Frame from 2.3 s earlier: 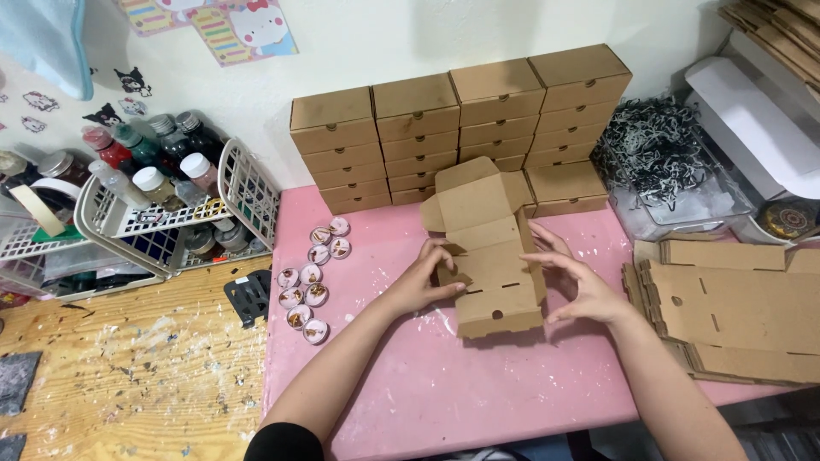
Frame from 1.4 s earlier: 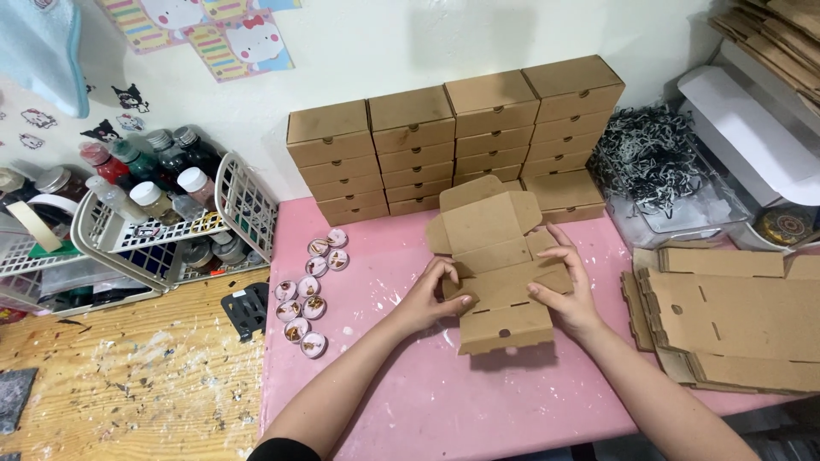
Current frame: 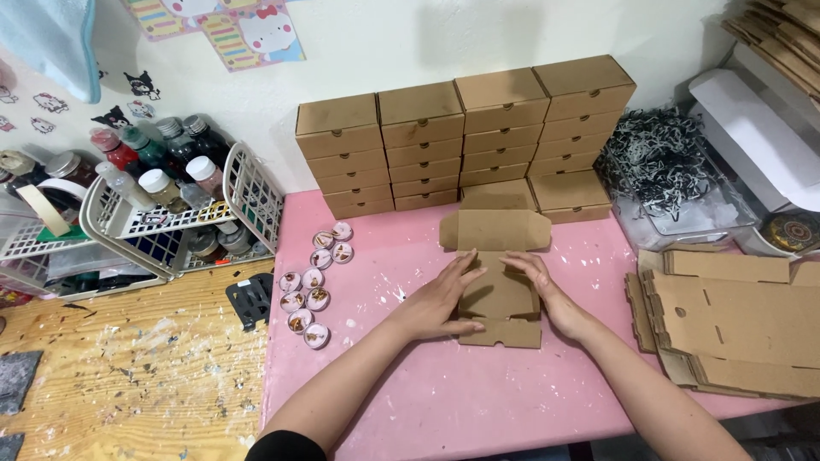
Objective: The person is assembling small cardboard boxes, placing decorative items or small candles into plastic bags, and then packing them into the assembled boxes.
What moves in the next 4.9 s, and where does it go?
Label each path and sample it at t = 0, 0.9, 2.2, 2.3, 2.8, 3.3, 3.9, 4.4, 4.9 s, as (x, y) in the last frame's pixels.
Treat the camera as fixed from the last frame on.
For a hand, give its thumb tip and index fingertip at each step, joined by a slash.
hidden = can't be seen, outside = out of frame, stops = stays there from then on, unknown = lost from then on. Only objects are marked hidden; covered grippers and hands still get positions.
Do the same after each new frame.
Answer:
bunch of black and white shredded paper: hidden hidden (659, 191) (662, 187) (694, 177) (614, 155) (521, 253) (506, 276) (504, 290)
left hand: (481, 334)/(481, 268) (481, 316)/(471, 264) (489, 318)/(492, 284) (503, 305)/(504, 266) (673, 210)/(686, 146) (599, 163)/(607, 152) (514, 274)/(515, 239) (497, 285)/(503, 265) (492, 287)/(496, 274)
right hand: (539, 277)/(504, 261) (504, 315)/(522, 261) (648, 210)/(661, 177) (659, 201)/(661, 182) (671, 198)/(686, 159) (679, 191)/(670, 183) (530, 271)/(518, 221) (504, 290)/(492, 253) (512, 294)/(501, 271)

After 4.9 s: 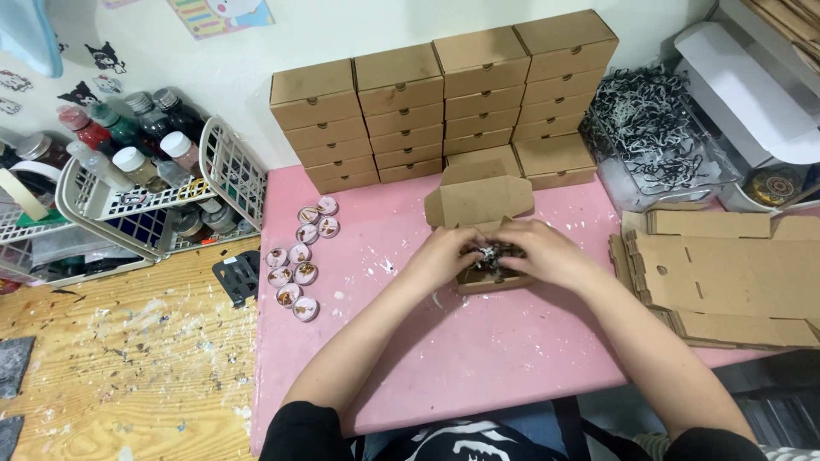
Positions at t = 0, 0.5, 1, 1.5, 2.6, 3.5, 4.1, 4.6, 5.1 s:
bunch of black and white shredded paper: (491, 257) (490, 265) (504, 254) (497, 275) stops
small clear plastic bag: hidden hidden (623, 182) (627, 183) (469, 251) (437, 256) (418, 234) (345, 186) (331, 187)
left hand: (481, 257)/(485, 244) (480, 248)/(481, 245) (504, 273)/(483, 274) (459, 235)/(440, 232) (465, 246)/(461, 227) (430, 234)/(423, 230) (398, 208)/(391, 206) (329, 184)/(319, 186) (316, 187)/(304, 186)
right hand: (501, 263)/(489, 240) (515, 259)/(502, 260) (645, 170)/(639, 163) (635, 178)/(636, 171) (487, 233)/(490, 213) (464, 283)/(460, 281) (451, 282)/(449, 282) (376, 292)/(379, 265) (325, 251)/(343, 221)

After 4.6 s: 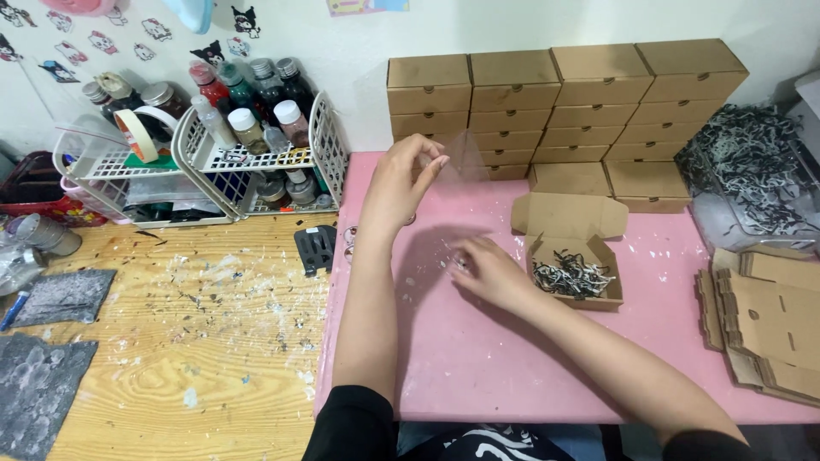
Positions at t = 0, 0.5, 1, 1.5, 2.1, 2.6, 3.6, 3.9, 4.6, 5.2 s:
small clear plastic bag: (459, 164) (422, 165) (436, 150) (521, 197) (685, 286) (696, 293) (695, 239) (684, 231) (677, 229) (657, 272)
small round pink decorated candle: hidden (406, 219) (453, 226) (567, 214) (629, 213) (615, 247) (640, 250) (660, 243) (673, 237) (674, 281)
left hand: (444, 159)/(432, 160) (429, 160)/(418, 157) (426, 156)/(414, 157) (465, 191)/(459, 194) (553, 266)/(553, 262) (565, 274)/(563, 267) (557, 229)/(552, 227) (553, 233)/(545, 216) (548, 231)/(548, 223) (535, 258)/(521, 227)
right hand: (449, 275)/(454, 251) (397, 229)/(417, 203) (456, 244)/(458, 223) (567, 229)/(559, 205) (616, 225)/(610, 201) (591, 250)/(579, 234) (590, 249)/(579, 241) (608, 226)/(603, 218) (618, 228)/(615, 204) (586, 269)/(577, 253)

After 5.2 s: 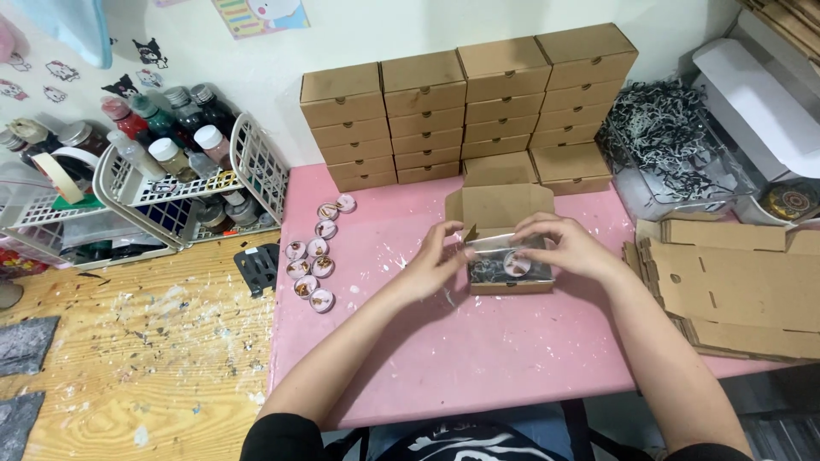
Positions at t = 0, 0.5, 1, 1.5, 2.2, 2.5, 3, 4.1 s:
small brown cardboard box: (507, 250) (505, 253) (508, 256) (508, 260) (494, 253) (491, 254) stops
small round pink decorated candle: (516, 264) (506, 268) (497, 255) (497, 255) (497, 255) (497, 255) hidden hidden
left hand: (471, 253)/(459, 224) (490, 307)/(457, 230) (492, 310)/(473, 241) (493, 311)/(464, 238) (479, 283)/(449, 230) (477, 281)/(448, 231) (463, 262)/(448, 228) (458, 262)/(446, 232)
right hand: (523, 257)/(513, 243) (517, 276)/(515, 227) (547, 238)/(540, 243) (536, 243)/(577, 208) (511, 274)/(526, 222) (531, 251)/(530, 222) (515, 267)/(512, 233) (516, 264)/(522, 230)

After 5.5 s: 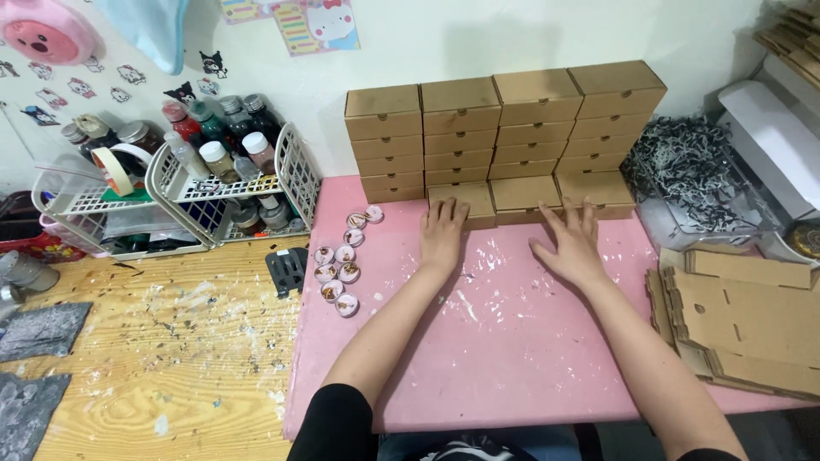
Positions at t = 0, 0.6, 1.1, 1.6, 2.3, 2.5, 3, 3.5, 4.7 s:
small brown cardboard box: (758, 318) (758, 318) (758, 318) (805, 323) (574, 194) (537, 215) (529, 227) (527, 243) (530, 262)
left hand: (453, 228)/(463, 202) (435, 224)/(426, 206) (516, 285)/(517, 272) (685, 339)/(693, 302) (511, 255)/(489, 189) (492, 286)/(469, 202) (496, 281)/(473, 264) (493, 280)/(479, 259) (508, 316)/(503, 254)
right hand: (529, 244)/(540, 202) (536, 243)/(555, 198) (644, 247)/(682, 250) (698, 276)/(708, 275) (547, 268)/(547, 260) (515, 307)/(507, 287) (591, 260)/(587, 226) (557, 311)/(551, 230) (524, 313)/(525, 257)

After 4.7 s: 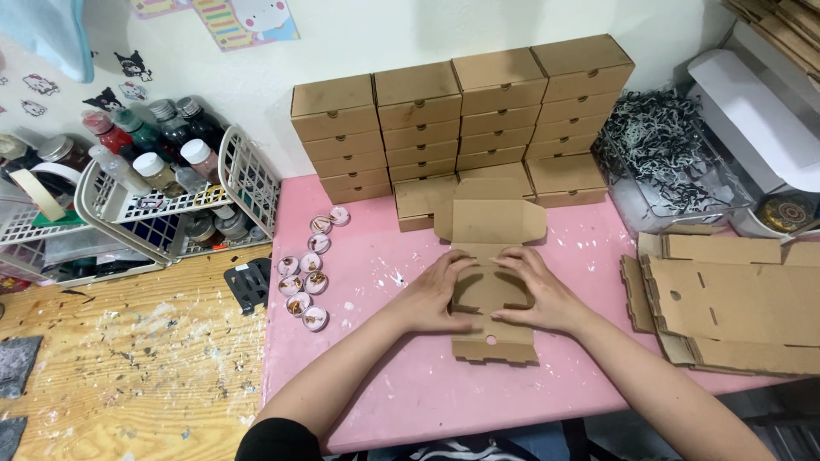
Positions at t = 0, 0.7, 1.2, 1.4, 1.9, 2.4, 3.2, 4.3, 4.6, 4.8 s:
small brown cardboard box: (492, 275) (494, 265) (494, 261) (495, 261) (494, 259) (498, 251) stops
bunch of black and white shredded paper: hidden hidden hidden hidden hidden hidden (649, 162) (631, 157) (596, 145) (554, 162)
left hand: (479, 324)/(471, 257) (479, 326)/(483, 262) (478, 316)/(469, 300) (477, 314)/(469, 302) (480, 314)/(479, 296) (480, 305)/(478, 289) (483, 292)/(487, 271) (632, 155)/(622, 165) (587, 148)/(579, 174) (544, 162)/(537, 181)
right hand: (496, 318)/(492, 260) (531, 282)/(500, 258) (506, 293)/(512, 293) (501, 315)/(509, 305) (502, 314)/(507, 304) (666, 179)/(684, 156) (656, 178)/(663, 155) (646, 197)/(645, 185) (688, 190)/(683, 178) (692, 189)/(692, 154)

